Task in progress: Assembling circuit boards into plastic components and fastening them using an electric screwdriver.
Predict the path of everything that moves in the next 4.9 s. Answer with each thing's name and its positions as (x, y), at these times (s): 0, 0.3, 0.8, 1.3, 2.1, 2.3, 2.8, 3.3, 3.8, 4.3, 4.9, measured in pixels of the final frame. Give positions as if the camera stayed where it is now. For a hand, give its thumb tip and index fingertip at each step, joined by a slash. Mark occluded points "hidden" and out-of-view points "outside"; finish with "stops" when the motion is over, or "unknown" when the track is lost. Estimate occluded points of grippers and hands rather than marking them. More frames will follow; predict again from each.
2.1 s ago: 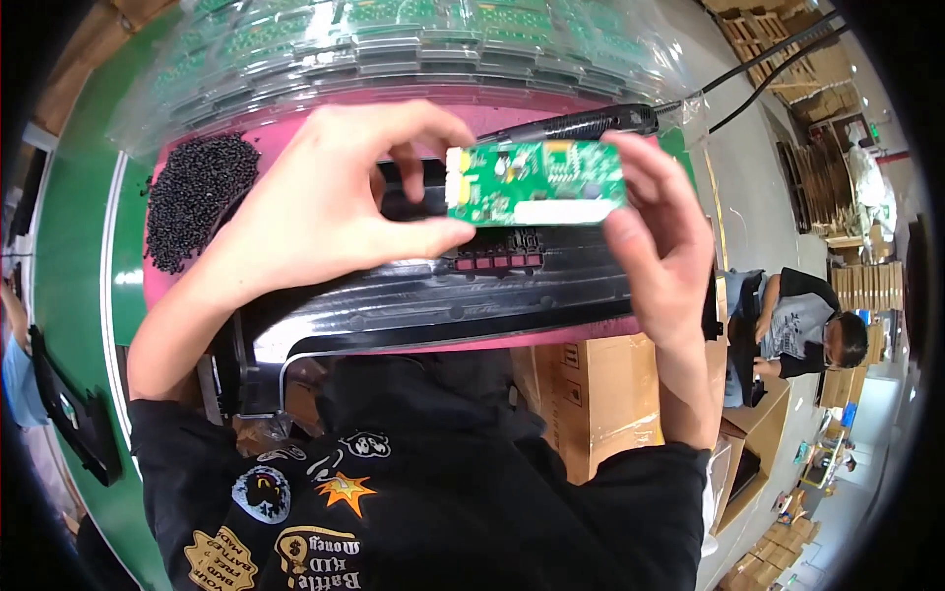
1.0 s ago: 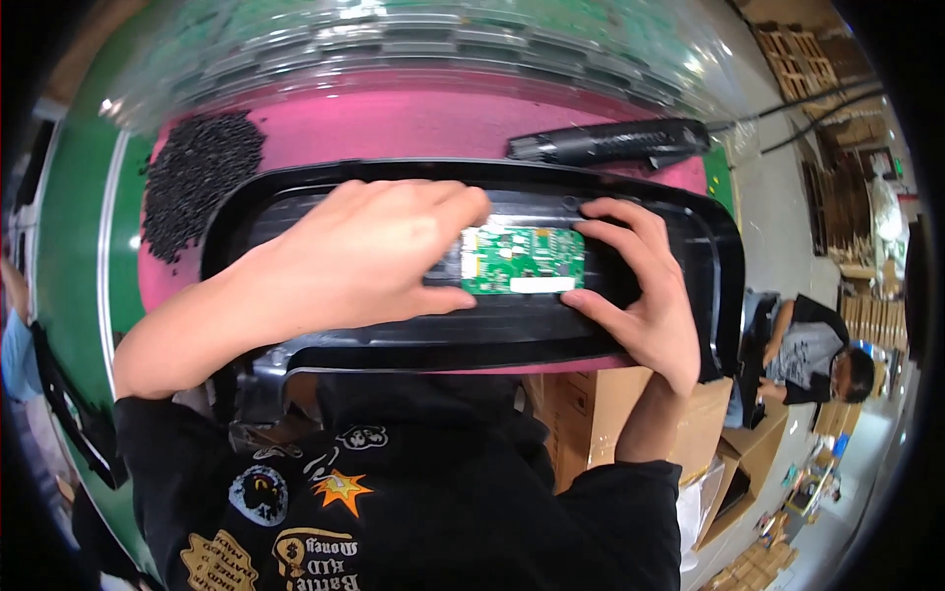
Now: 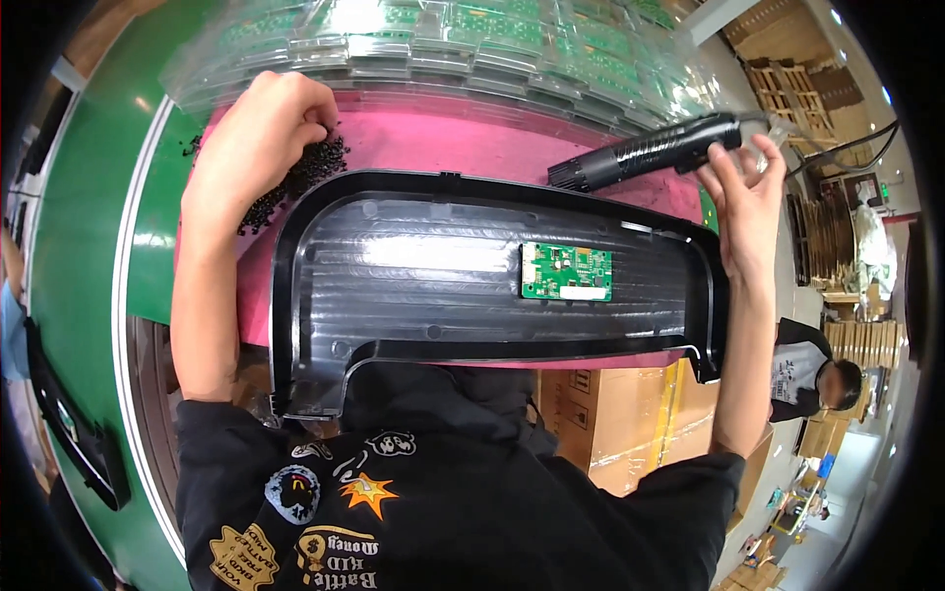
black electric screwdriver: (650, 152) (648, 124) (676, 209) (661, 203) (620, 173) (621, 189) (608, 185) (683, 271) (769, 218) (749, 198) (723, 246)
left hand: (318, 129)/(328, 112) (337, 104)/(351, 86) (485, 220)/(522, 187) (504, 230)/(531, 195) (477, 202)/(503, 171) (468, 193)/(491, 162) (463, 195)/(486, 160) (484, 226)/(516, 189) (513, 251)/(547, 237) (511, 252)/(556, 246) (560, 258)/(586, 215)
right hand: (714, 147)/(742, 129) (676, 89)/(655, 66) (868, 322)/(828, 225) (824, 355)/(786, 227) (807, 356)/(758, 192) (824, 355)/(796, 236) (805, 343)/(780, 230) (819, 393)/(818, 305) (824, 238)/(771, 183) (796, 194)/(747, 168) (868, 333)/(839, 260)

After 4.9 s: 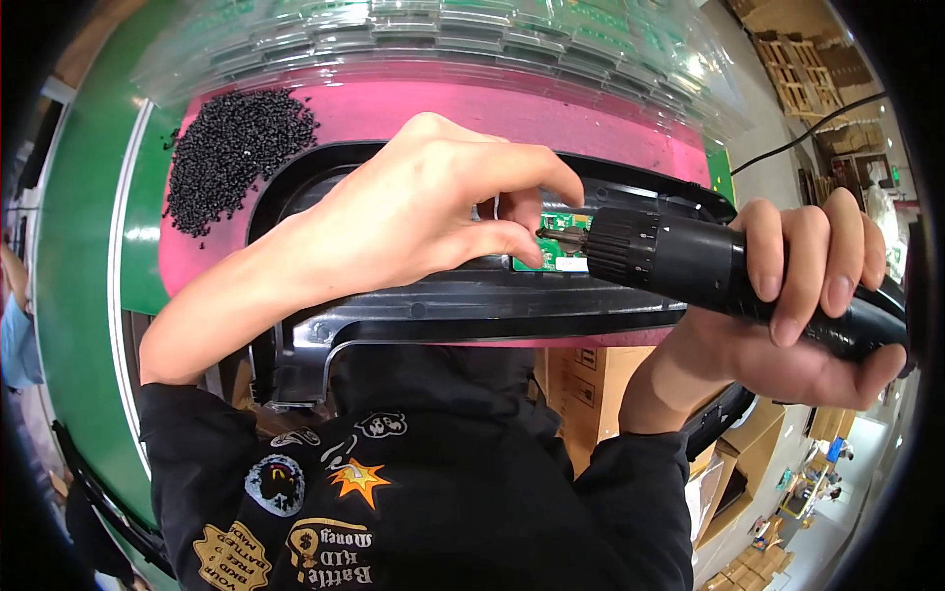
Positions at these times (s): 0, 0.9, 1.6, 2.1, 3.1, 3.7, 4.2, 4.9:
black electric screwdriver: (731, 273) (712, 249) (697, 246) (697, 184) (714, 256) (706, 274) (693, 263) (681, 266)
left hand: (534, 250)/(565, 198) (511, 205)/(524, 181) (509, 194)/(518, 176) (501, 187)/(506, 172) (515, 243)/(521, 202) (513, 198)/(497, 186) (501, 223)/(510, 198) (488, 238)/(498, 212)
right hand: (887, 377)/(867, 281) (858, 411)/(842, 243) (859, 421)/(821, 233) (831, 187)/(694, 98) (894, 359)/(853, 240) (842, 355)/(735, 214) (820, 367)/(676, 184) (808, 408)/(690, 198)

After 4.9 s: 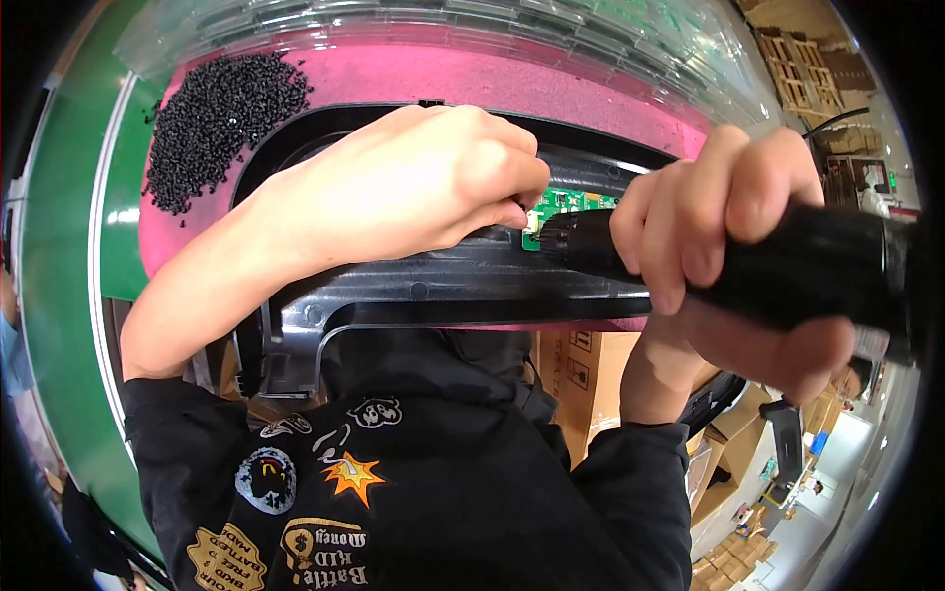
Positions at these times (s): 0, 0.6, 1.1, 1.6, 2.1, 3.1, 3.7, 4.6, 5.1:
green circuit board: (564, 208) (564, 208) (564, 208) (564, 208) (564, 208) (590, 238) (240, 311) (26, 378) (26, 378)
black plastic housing: (480, 248) (480, 248) (480, 248) (480, 248) (480, 248) (495, 244) hidden (30, 382) (30, 382)
black electric screwdriver: (723, 254) (731, 283) (743, 301) (787, 257) (780, 239) (663, 133) stops
black plastic housing: (715, 399) (715, 399) (715, 399) (715, 399) (715, 399) (715, 399) (692, 414) (732, 383) (568, 269)
left hand: (505, 215)/(517, 188) (519, 237)/(520, 197) (535, 236)/(547, 200) (505, 219)/(524, 184) (499, 212)/(524, 178) (304, 392)/(351, 328) (46, 383)/(36, 318) (191, 186)/(218, 179) (283, 247)/(298, 220)
right hand: (852, 400)/(751, 185) (865, 444)/(857, 295) (845, 467)/(865, 334) (879, 298)/(816, 198) (875, 271)/(792, 176) (836, 195)/(815, 165) (720, 383)/(721, 409) (713, 408)/(718, 397) (709, 389)/(715, 383)

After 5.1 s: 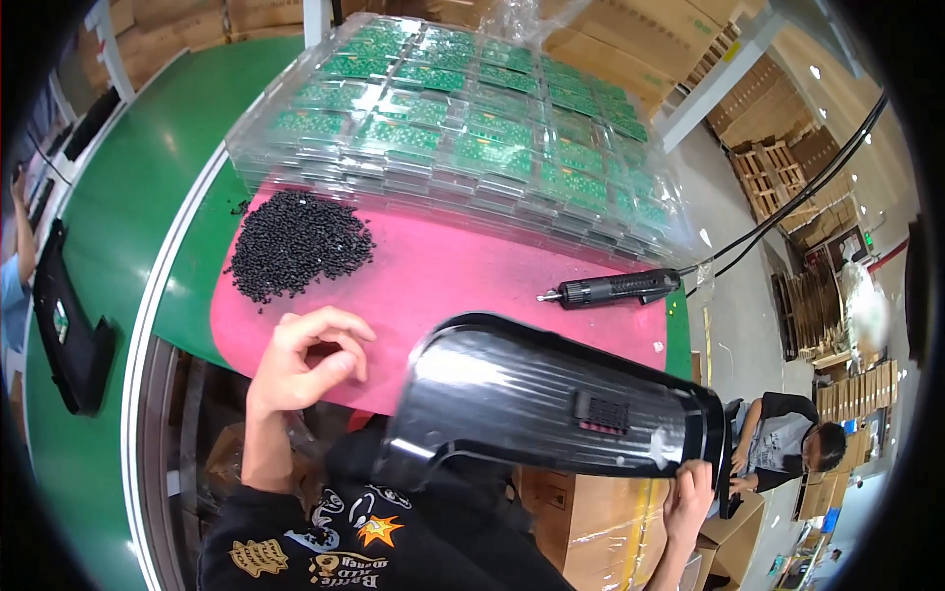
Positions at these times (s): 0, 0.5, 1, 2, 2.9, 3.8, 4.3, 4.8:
black electric screwdriver: (617, 288) (617, 288) (617, 288) (617, 288) (617, 288) (613, 240) (612, 255) (597, 278)
black plastic housing: (546, 402) (480, 350) (465, 358) stops
green circuit board: hidden hidden hidden (510, 361) (499, 346) (515, 322) stops
left hand: (353, 354)/(367, 339) (310, 349)/(333, 316) (297, 375)/(312, 373) (462, 368)/(482, 320) (454, 359)/(479, 312) (333, 214)/(331, 205) (412, 207)/(410, 226) (504, 267)/(494, 285)
right hand: (675, 482)/(679, 476) (512, 188)/(518, 154) (436, 81)/(434, 37) (545, 398)/(564, 344) (536, 373)/(547, 324) (678, 222)/(701, 214) (740, 252)/(704, 204) (717, 309)/(698, 261)

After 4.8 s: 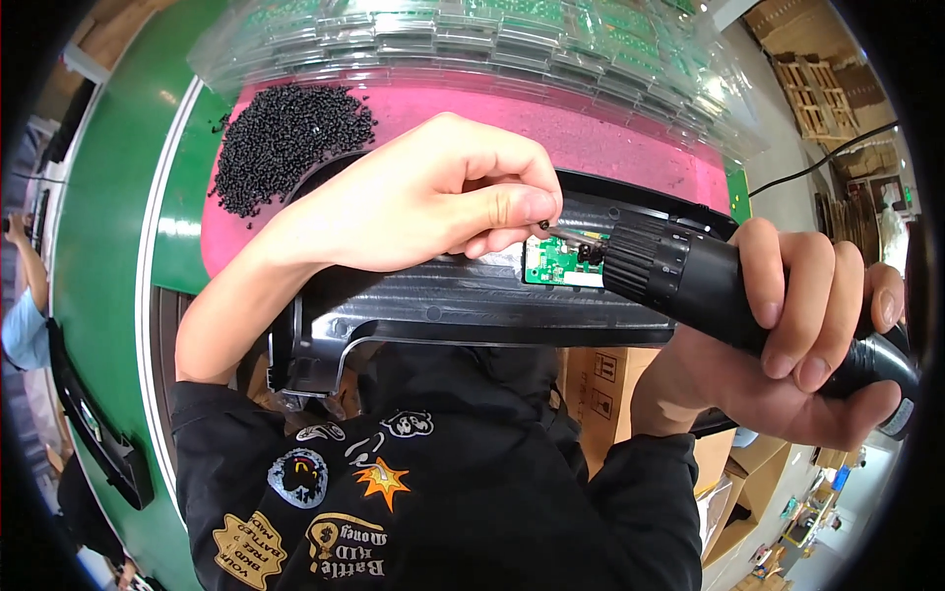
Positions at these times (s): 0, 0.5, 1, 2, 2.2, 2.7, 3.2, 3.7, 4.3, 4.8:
black electric screwdriver: (738, 295) (719, 288) (706, 272) (768, 226) (767, 225) (768, 203) (742, 273) (708, 300) (714, 216) (716, 199)
left hand: (556, 204)/(540, 228) (549, 202)/(529, 232) (546, 196)/(517, 228) (514, 222)/(527, 209) (519, 228)/(545, 219) (491, 238)/(559, 239) (547, 252)/(587, 211) (540, 274)/(553, 265) (511, 153)/(501, 147) (508, 196)/(501, 180)
right hand: (872, 419)/(884, 320) (832, 456)/(861, 309) (827, 466)/(860, 290) (796, 197)/(762, 161) (792, 200)/(761, 165) (779, 176)/(748, 155) (893, 375)/(877, 269) (871, 443)/(881, 275) (770, 211)/(707, 133) (737, 170)/(682, 117)

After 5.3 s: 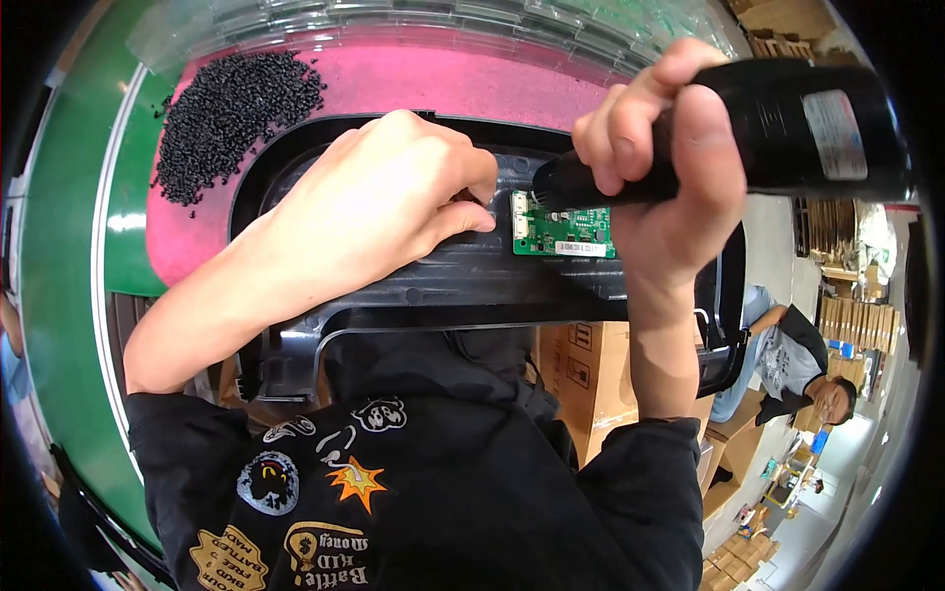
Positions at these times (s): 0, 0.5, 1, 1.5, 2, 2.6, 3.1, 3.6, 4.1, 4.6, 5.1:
black electric screwdriver: (716, 140) (732, 290) (743, 306) (742, 295) (731, 286) (824, 254) (852, 363) (808, 258) (790, 318) (799, 217) (793, 208)
left hand: (485, 216)/(466, 193) (508, 250)/(510, 215) (504, 252)/(509, 225) (506, 222)/(459, 205) (493, 233)/(487, 208) (503, 239)/(492, 211) (509, 283)/(523, 236) unknown
right hand: (713, 101)/(660, 70) (876, 414)/(876, 293) (833, 430)/(837, 284) (820, 324)/(761, 214) (803, 311)/(733, 189) (756, 299)/(705, 169) (845, 397)/(843, 285) (809, 236)/(799, 200) (784, 324)/(767, 280) (770, 206)/(749, 177) (797, 188)/(775, 157)

